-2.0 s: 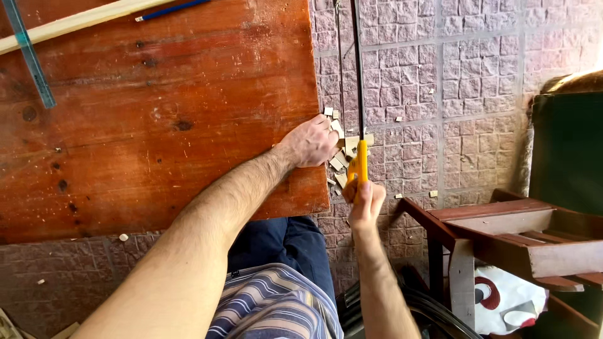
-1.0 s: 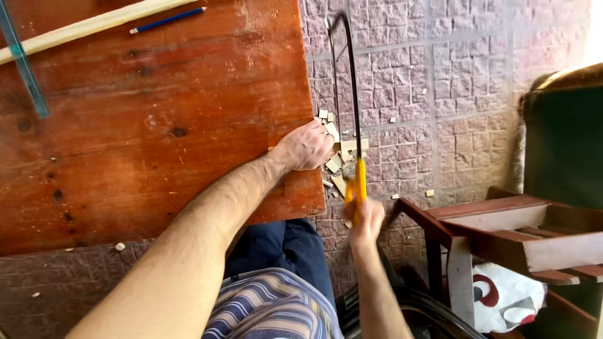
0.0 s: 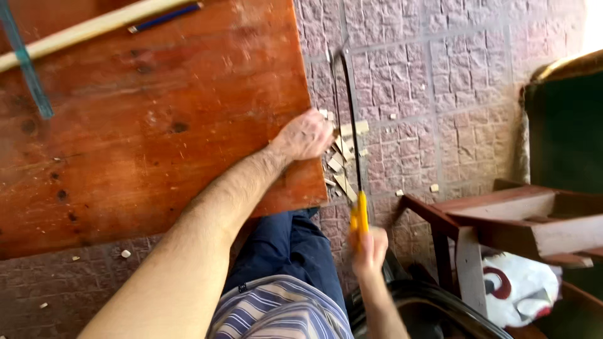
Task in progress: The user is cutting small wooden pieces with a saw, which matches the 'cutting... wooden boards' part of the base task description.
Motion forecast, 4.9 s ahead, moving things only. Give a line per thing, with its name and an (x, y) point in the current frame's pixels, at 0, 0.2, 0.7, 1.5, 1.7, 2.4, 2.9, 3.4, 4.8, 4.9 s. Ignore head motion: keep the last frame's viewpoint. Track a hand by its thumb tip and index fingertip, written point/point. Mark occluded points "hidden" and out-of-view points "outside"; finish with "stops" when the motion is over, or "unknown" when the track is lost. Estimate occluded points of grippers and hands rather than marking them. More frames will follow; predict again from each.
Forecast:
hacksaw with yellow handle: (362, 198) (355, 159) (360, 214) (361, 166) (358, 165) (351, 127) (339, 95) (350, 109) (379, 125) (415, 140)
right hand: (367, 231)/(357, 251) (359, 195)/(346, 215) (365, 246)/(356, 264) (366, 200)/(353, 224) (362, 200)/(353, 230) (360, 178)/(368, 158) (347, 127)/(356, 115) (353, 149)/(366, 133) (379, 194)/(393, 173) (404, 206)/(419, 204)

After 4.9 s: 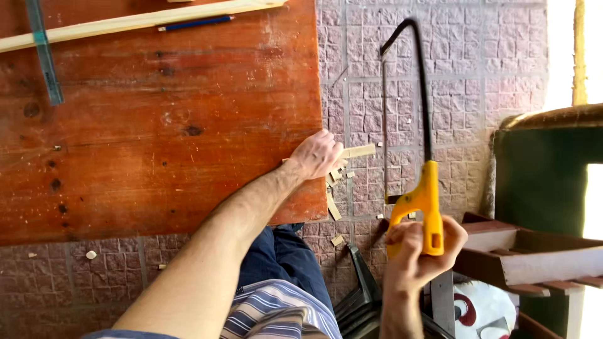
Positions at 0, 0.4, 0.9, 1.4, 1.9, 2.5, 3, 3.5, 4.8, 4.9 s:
hacksaw with yellow handle: (431, 169) (429, 191) (372, 186) (358, 179) (356, 190) (354, 194) (352, 175) (352, 193) (361, 149) (367, 182)
short flat wooden strip: (330, 156) (320, 153) (320, 158) (320, 157) (319, 158) (317, 158) (315, 159) (317, 160) stops
left hand: (345, 162)/(331, 157) (331, 155)/(327, 157) (331, 163)/(324, 151) (332, 163)/(324, 152) (333, 162)/(326, 151) (332, 162)/(326, 153) (331, 163)/(324, 153) (332, 160)/(322, 163) (337, 163)/(330, 155) (336, 163)/(330, 156)
right hand: (417, 225)/(430, 225) (425, 248)/(405, 259) (372, 234)/(360, 243) (358, 222)/(347, 232) (355, 231)/(344, 237) (352, 232)/(342, 240) (350, 214)/(337, 226) (350, 231)/(335, 245) (365, 194)/(371, 184) (372, 234)/(378, 214)

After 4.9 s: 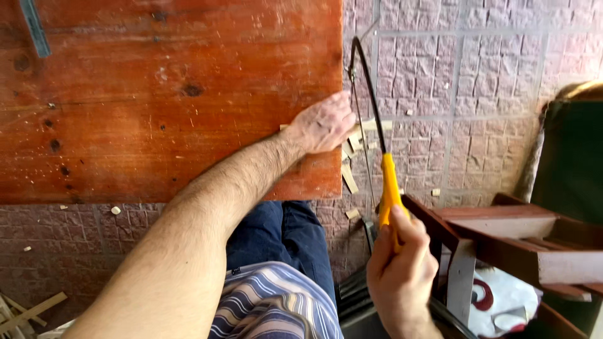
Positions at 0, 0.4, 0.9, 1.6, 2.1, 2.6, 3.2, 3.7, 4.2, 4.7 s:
hacksaw with yellow handle: (388, 161) (384, 163) (374, 110) (389, 168) (390, 201) (401, 168) (378, 114) (398, 165) (380, 101) (390, 157)
left hand: (354, 133)/(348, 124) (357, 135)/(348, 128) (354, 131)/(341, 126) (361, 122)/(344, 125) (359, 123)/(344, 125) (356, 124)/(340, 126) (359, 129)/(347, 122) (351, 126)/(344, 130) (362, 128)/(346, 128) (352, 127)/(341, 133)
right hand: (388, 225)/(398, 202) (378, 227)/(391, 206) (369, 162)/(375, 153) (380, 238)/(397, 223) (395, 255)/(374, 267) (398, 238)/(415, 220) (362, 170)/(379, 160) (397, 237)/(419, 222) (369, 154)/(380, 147) (384, 218)/(399, 210)

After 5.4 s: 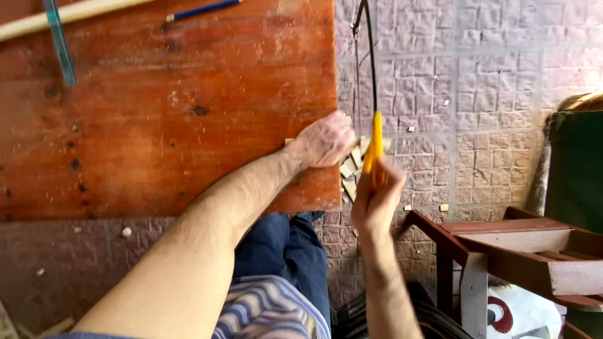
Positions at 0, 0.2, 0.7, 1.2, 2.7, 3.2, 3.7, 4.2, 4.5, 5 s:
hacksaw with yellow handle: (378, 120) (385, 141) (393, 176) (378, 135) (382, 137) (503, 206) (406, 190) (382, 189) (380, 194) (411, 206)
short flat wooden strip: (338, 143) (334, 151) (335, 148) (334, 147) (332, 145) (340, 156) (332, 152) (329, 152) (330, 152) (332, 142)
left hand: (355, 147)/(349, 142) (349, 159)/(343, 152) (351, 146)/(340, 153) (351, 145)/(341, 152) (356, 151)/(355, 138) (360, 159)/(350, 151) (347, 157)/(339, 148) (347, 159)/(339, 149) (349, 160)/(341, 147) (348, 146)/(339, 138)
right hand: (371, 172)/(384, 160) (369, 189)/(387, 179) (398, 245)/(406, 224) (375, 181)/(384, 178) (379, 188)/(392, 174) (496, 283)/(500, 270) (410, 249)/(420, 232) (381, 242)/(385, 226) (377, 247)/(387, 232) (409, 269)/(422, 257)

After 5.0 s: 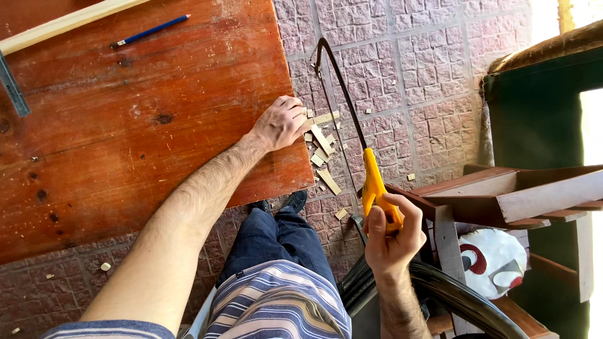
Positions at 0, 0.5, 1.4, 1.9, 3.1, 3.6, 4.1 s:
hacksaw with yellow handle: (369, 155) (361, 155) (335, 126) (309, 74) (306, 73) (317, 74) (414, 72)
left hand: (311, 126)/(302, 121) (308, 113)/(295, 112) (311, 121)/(300, 111) (316, 124)/(304, 116) (314, 122)/(303, 113) (312, 123)/(304, 111) (308, 122)/(303, 109)
right hand: (377, 208)/(386, 196) (369, 207)/(380, 191) (341, 173)/(347, 158) (312, 100)/(317, 97) (304, 102)/(314, 99) (318, 97)/(328, 92) (417, 133)/(406, 138)

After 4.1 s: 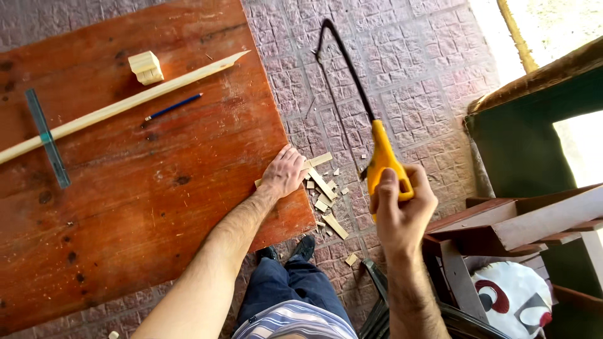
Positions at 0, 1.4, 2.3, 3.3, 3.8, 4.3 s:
hacksaw with yellow handle: (378, 128) (362, 176) (364, 181) (359, 181) stops
short flat wooden strip: (294, 170) (303, 173) (304, 173) (298, 183) stops
left hand: (308, 172)/(302, 161) (310, 175)/(306, 166) (310, 172)/(309, 164) (303, 172)/(306, 174) (302, 170)/(305, 172) (306, 179)/(302, 179)
right hand: (388, 172)/(382, 177) (365, 202)/(370, 209) (367, 205)/(372, 213) (364, 205)/(368, 212) (363, 204)/(368, 213) (358, 221)/(354, 226)

